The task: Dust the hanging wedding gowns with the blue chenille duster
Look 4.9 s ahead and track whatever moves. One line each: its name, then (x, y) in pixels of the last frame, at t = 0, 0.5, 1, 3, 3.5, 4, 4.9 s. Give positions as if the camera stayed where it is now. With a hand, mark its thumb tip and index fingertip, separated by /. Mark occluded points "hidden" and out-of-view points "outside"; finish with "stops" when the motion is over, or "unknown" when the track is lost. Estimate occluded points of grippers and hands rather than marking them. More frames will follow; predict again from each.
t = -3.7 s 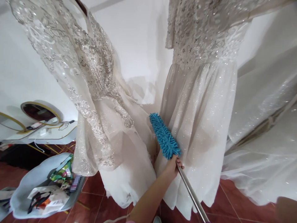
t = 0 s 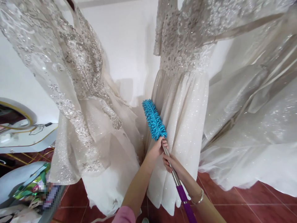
blue chenille duster with metal and purple handle: (160, 133) (156, 149) (152, 148) (162, 130) (159, 142) (154, 150) (281, 179)
left hand: (166, 135)/(163, 140) (163, 150)/(159, 156) (159, 146)/(156, 152) unknown
right hand: (160, 153)/(166, 159) (155, 166)/(162, 172) (153, 168)/(159, 173) (162, 157)/(167, 162) (159, 163)/(163, 167) (155, 174)/(158, 176) outside

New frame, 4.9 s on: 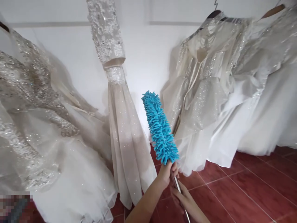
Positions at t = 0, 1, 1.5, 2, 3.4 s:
blue chenille duster with metal and purple handle: (168, 153) (146, 123) (150, 135) (154, 127) (154, 128)
left hand: (174, 157)/(171, 167) (152, 123)/(150, 128) (154, 133)/(154, 138) (159, 126)/(158, 130) (159, 128)/(158, 132)
right hand: (168, 185)/(172, 190) (150, 135)/(152, 139) unknown

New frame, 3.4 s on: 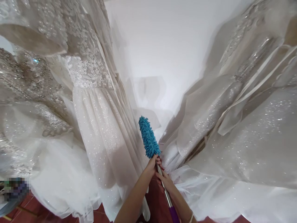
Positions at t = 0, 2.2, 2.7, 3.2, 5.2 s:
blue chenille duster with metal and purple handle: (153, 151) (144, 153) (142, 170) (143, 163) (152, 164)
left hand: (159, 153)/(156, 158) (153, 159)/(149, 165) (151, 171)/(146, 179) (152, 169)/(146, 176) (162, 169)/(158, 177)

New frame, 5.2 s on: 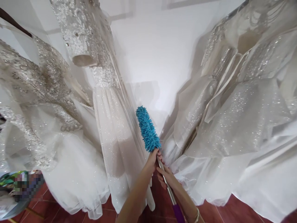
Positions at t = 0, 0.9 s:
blue chenille duster with metal and purple handle: (153, 144) (154, 158)
left hand: (161, 147)/(158, 153) (161, 160)/(159, 164)
right hand: (155, 167)/(158, 170) (156, 175)/(160, 180)

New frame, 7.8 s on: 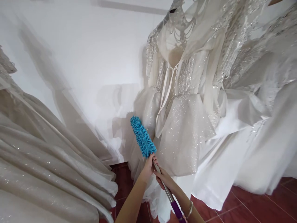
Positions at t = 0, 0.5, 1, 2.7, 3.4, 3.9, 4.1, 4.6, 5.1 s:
blue chenille duster with metal and purple handle: (148, 149) (146, 156) (143, 166) (154, 144) (177, 157) (166, 170) (167, 167) (183, 159) (188, 161)
left hand: (156, 151)/(153, 157) (153, 157)/(150, 163) (151, 165)/(147, 173) (164, 147)/(160, 154) (188, 158)/(185, 168) unknown
right hand: (151, 169)/(153, 172) (148, 176)/(150, 177) (145, 186)/(148, 188) (162, 172)/(163, 172) (191, 185)/(188, 184) (180, 200)/(180, 199) (182, 201)/(182, 199) (202, 202)/(201, 198) (214, 199)/(211, 195)

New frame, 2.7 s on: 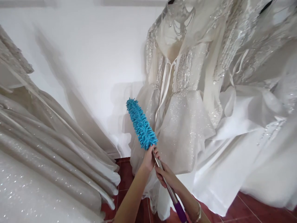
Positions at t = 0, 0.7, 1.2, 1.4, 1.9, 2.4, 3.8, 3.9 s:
blue chenille duster with metal and purple handle: (148, 139) (170, 153) (160, 165) (159, 162) (171, 154) (179, 157) (189, 151) (185, 155)
left hand: (157, 142)/(153, 149) (180, 155)/(177, 164) unknown
right hand: (152, 166)/(154, 166) (181, 181)/(178, 180) (169, 193)/(170, 193) (169, 194)/(171, 193) (184, 195)/(186, 193) (199, 196)/(199, 192) (209, 189)/(208, 189) (205, 191)/(205, 191)

